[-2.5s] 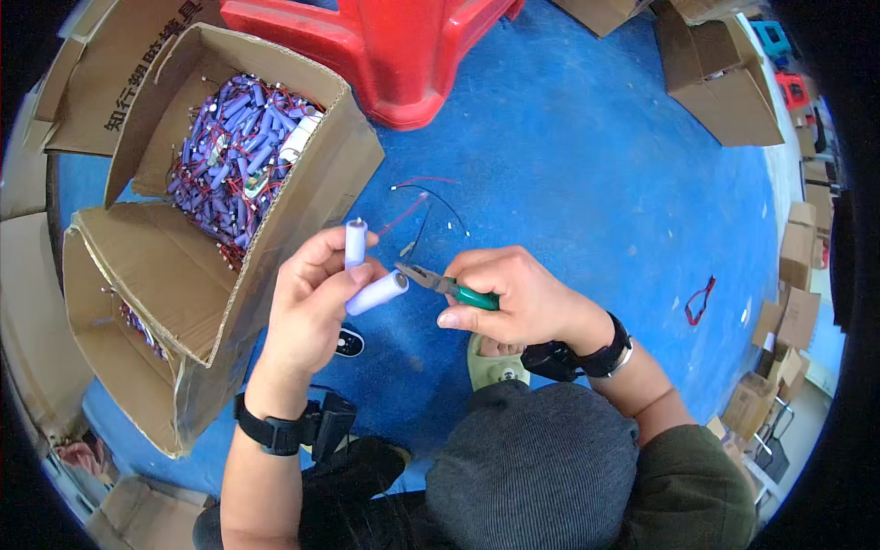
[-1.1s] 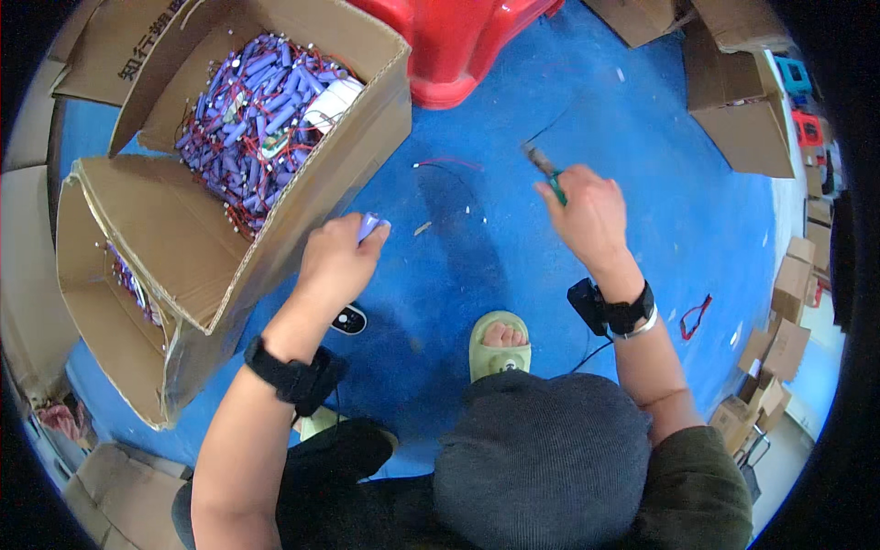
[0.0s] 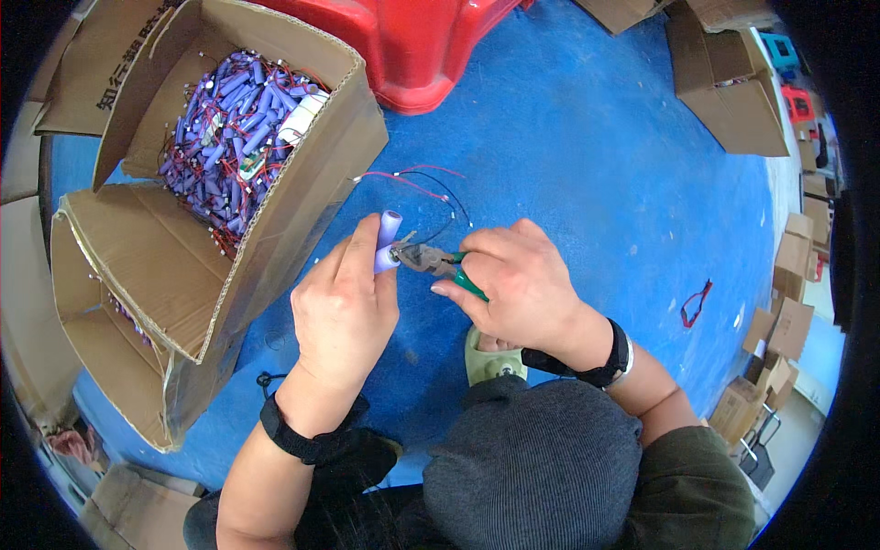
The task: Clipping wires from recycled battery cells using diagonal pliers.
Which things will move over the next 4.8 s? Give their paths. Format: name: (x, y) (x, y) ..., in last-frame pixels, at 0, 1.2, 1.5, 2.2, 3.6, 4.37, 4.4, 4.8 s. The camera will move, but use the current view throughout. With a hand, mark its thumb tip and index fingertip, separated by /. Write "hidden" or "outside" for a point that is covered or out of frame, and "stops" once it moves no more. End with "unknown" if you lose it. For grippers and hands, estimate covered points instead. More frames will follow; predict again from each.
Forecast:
green-handled pliers: (445, 265) (515, 223) (471, 256) (438, 266) hidden hidden hidden hidden
pair of purple battery cells: (388, 243) (306, 331) (345, 333) (105, 313) hidden hidden hidden hidden
red and black wire lead: (419, 197) (500, 169) (500, 169) (500, 169) hidden hidden hidden hidden
small black and white oval device: (342, 332) (342, 332) (355, 335) (121, 275) hidden hidden hidden hidden
left hand: (372, 259)/(376, 221) (315, 344)/(304, 328) (351, 341)/(338, 329) (125, 304)/(130, 304) unknown
right hand: (446, 295)/(474, 285) (525, 241)/(538, 230) (480, 276)/(485, 258) (445, 285)/(452, 268) unknown

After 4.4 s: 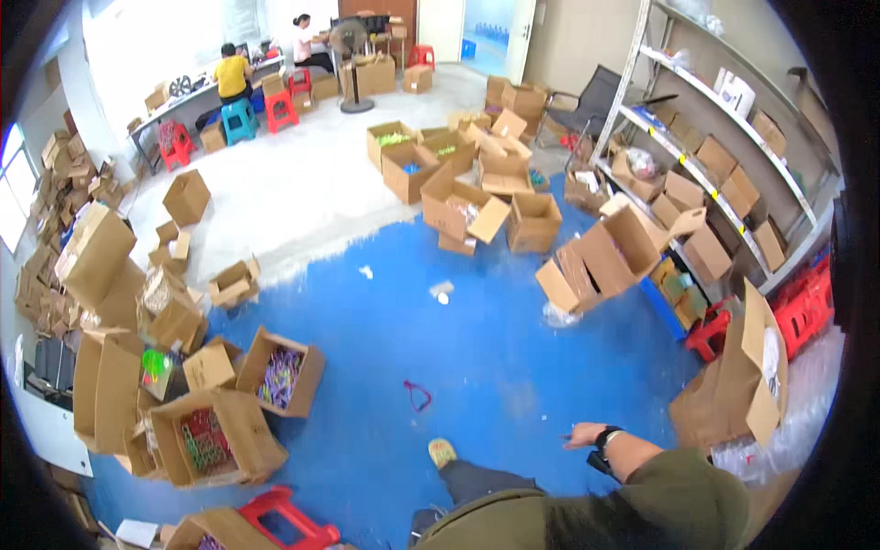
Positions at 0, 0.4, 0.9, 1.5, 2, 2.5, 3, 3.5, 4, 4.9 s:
green-handled pliers: (571, 439) (482, 328) (447, 232) (419, 159) (385, 162) (385, 140) (387, 138) (363, 141) (395, 107) hidden
pair of purple battery cells: outside (297, 481) (241, 360) (289, 344) (248, 252) (262, 220) (252, 179) (275, 152) (292, 133) (326, 94)
left hand: (345, 547)/(338, 545) (297, 473)/(295, 472) (240, 341)/(241, 350) (294, 331)/(296, 341) (245, 230)/(244, 238) (259, 202)/(255, 206) (249, 169)/(245, 172) (274, 130)/(270, 135) (299, 121)/(296, 125) (329, 82)/(328, 85)
right hand: (563, 448)/(570, 440) (476, 339)/(491, 340) (470, 314)/(487, 315) (417, 163)/(420, 165) (386, 163)/(391, 164) (381, 141)/(389, 145) (383, 138)/(388, 143) (356, 139)/(358, 145) (391, 105)/(395, 110) (389, 108)/(396, 111)

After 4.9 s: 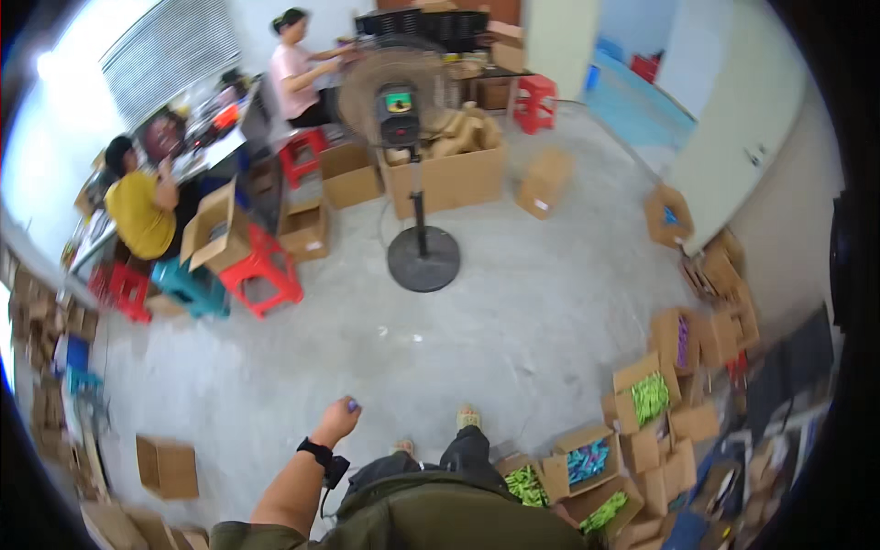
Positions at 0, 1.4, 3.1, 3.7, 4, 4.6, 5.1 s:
green-handled pliers: hidden (437, 351) hidden (360, 233) (287, 266) (200, 440) outside
pair of purple battery cells: (352, 404) (275, 465) (302, 225) (295, 251) (273, 287) (233, 491) outside
nearly empty cardboard box with open flaps: (304, 230) (304, 230) (310, 244) (303, 265) (275, 324) (258, 520) outside
left hand: (359, 412)/(354, 410) (264, 454)/(268, 454) (298, 262)/(298, 263) (279, 285)/(281, 286) (238, 352)/(241, 350) outside outside
right hand: (535, 516)/(546, 514) (439, 362)/(450, 356) (348, 253)/(354, 260) (354, 243)/(360, 240) (293, 277)/(291, 266) (207, 444)/(206, 439) outside

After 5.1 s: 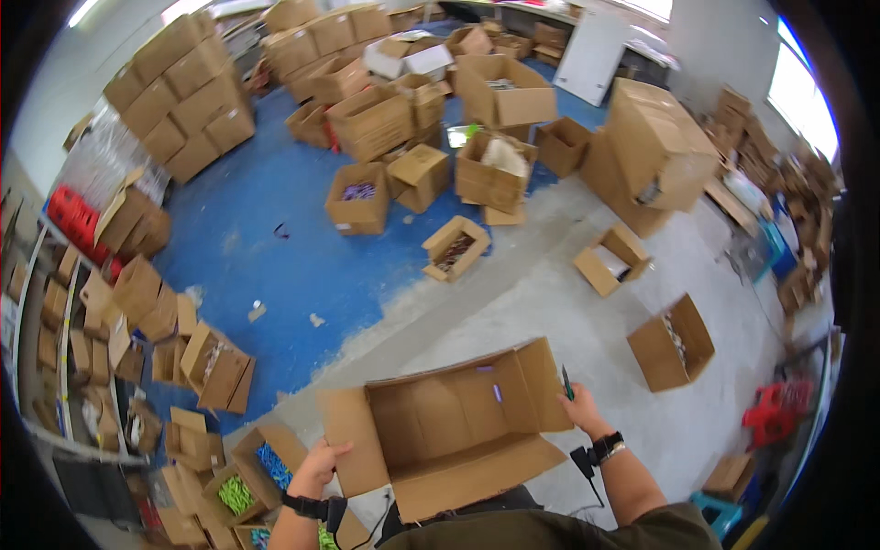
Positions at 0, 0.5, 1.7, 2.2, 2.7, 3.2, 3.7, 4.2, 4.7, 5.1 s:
green-handled pliers: (568, 386) (377, 225) (317, 144) (336, 170) (322, 184) (255, 167) (237, 140) (232, 144) (233, 141) (258, 143)
pair of purple battery cells: (492, 384) (351, 254) (315, 164) (343, 180) (334, 193) stops
nearly empty cardboard box with open flaps: (447, 423) (297, 261) (283, 150) (317, 161) (326, 162) stops
left hand: (352, 444)/(352, 435) (238, 307)/(242, 305) (260, 148)/(261, 151) (300, 146)/(302, 148) (310, 147)/(314, 148) (242, 147)/(245, 154) (233, 127)/(233, 131) (232, 119)/(234, 122) (231, 120)/(234, 123) (261, 121)/(264, 121)
right hand: (558, 400)/(564, 399) (371, 231)/(381, 233) (311, 147)/(313, 148) (327, 174)/(327, 175) (318, 185)/(315, 187) (249, 161)/(254, 171) (234, 136)/(235, 142) (228, 139)/(228, 146) (230, 136)/(230, 144) (255, 139)/(255, 144)

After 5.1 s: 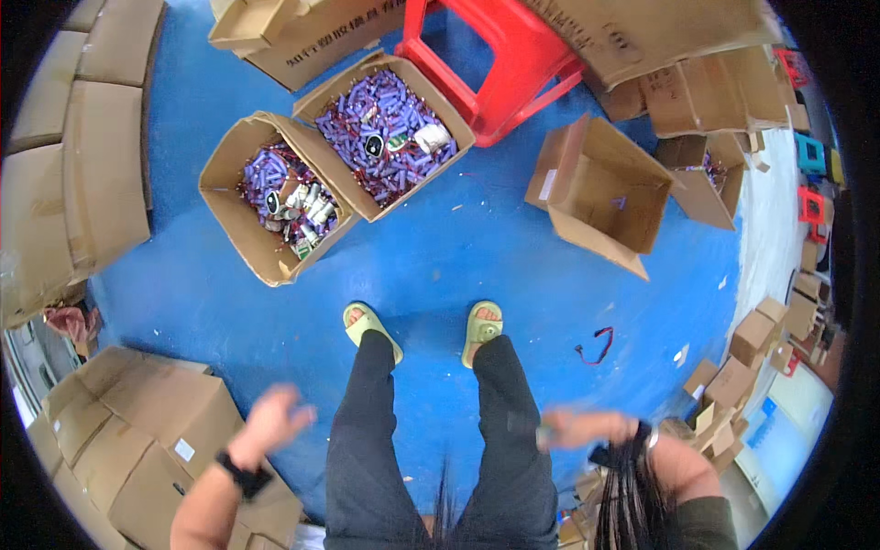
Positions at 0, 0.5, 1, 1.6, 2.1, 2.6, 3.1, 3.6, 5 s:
green-handled pliers: (529, 428) (412, 173) (424, 178) (425, 132) (489, 143) (457, 229) (495, 245) hidden hidden
small black and white oval device: (374, 144) (374, 144) (371, 156) (364, 193) (372, 178) (389, 176) hidden hidden hidden
large printed cardboard box: (385, 135) (382, 134) (382, 142) (370, 189) (384, 178) (384, 182) (399, 195) (394, 226) (424, 242)
smaller worn cardboard box of batteries: (278, 198) (276, 191) (279, 193) (262, 221) stops
heap of purple wired batteries: (384, 135) (384, 135) (378, 148) (379, 195) (389, 187) (400, 171) hidden hidden hidden
white cylindrical plastic part: (430, 137) (430, 137) (423, 157) (406, 220) (409, 224) (386, 218) hidden hidden hidden
left hand: (309, 426)/(294, 408) (301, 262)/(294, 261) (279, 258)/(268, 258) (297, 220)/(281, 204) (298, 176)/(291, 170) (296, 194)/(300, 179) (311, 250)/(326, 230) (349, 304)/(357, 292) (333, 222)/(317, 221)
right hand: (539, 447)/(543, 438) (427, 188)/(428, 178) (435, 197)/(437, 186) (421, 163)/(434, 147) (484, 158)/(494, 160) (436, 233)/(440, 234) (465, 249)/(475, 235) (462, 244)/(466, 232) (487, 251)/(484, 233)

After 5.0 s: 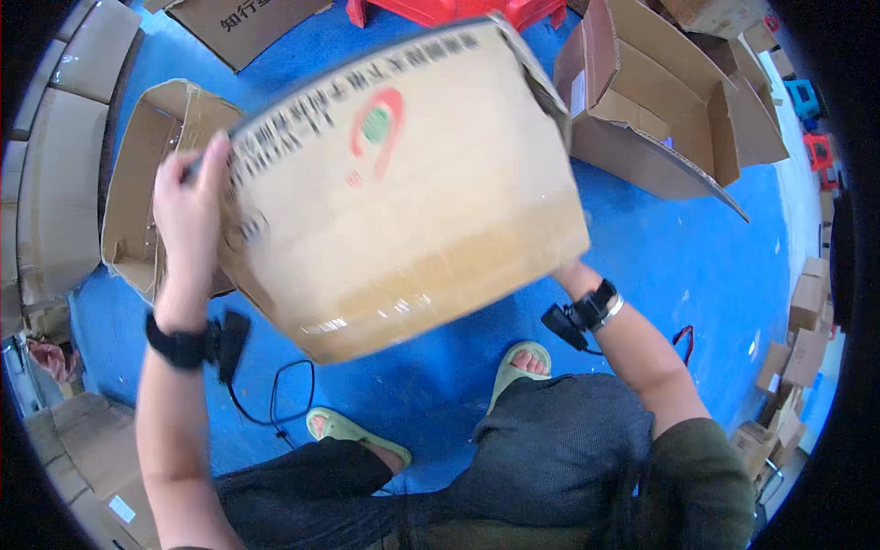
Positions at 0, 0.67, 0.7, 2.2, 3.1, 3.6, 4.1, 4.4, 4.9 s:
large printed cardboard box: (401, 190) (399, 244) (414, 246) (375, 132) (373, 174) (356, 157) (329, 79) (291, 76) (270, 100)
left hand: (223, 146)/(209, 160) (223, 226)/(271, 214) (239, 230)/(290, 218) (249, 247)/(251, 238) (177, 326)/(177, 295) (151, 340)/(127, 309) (143, 299)/(138, 268) (115, 258)/(101, 228) (117, 173)/(119, 156)
right hand: (519, 211)/(509, 184) (517, 272)/(514, 238) (520, 278)/(517, 244) (505, 169)/(517, 158) (538, 191)/(533, 143) (567, 147)/(557, 108) (553, 103)/(549, 58) (552, 68)/(546, 36) outside

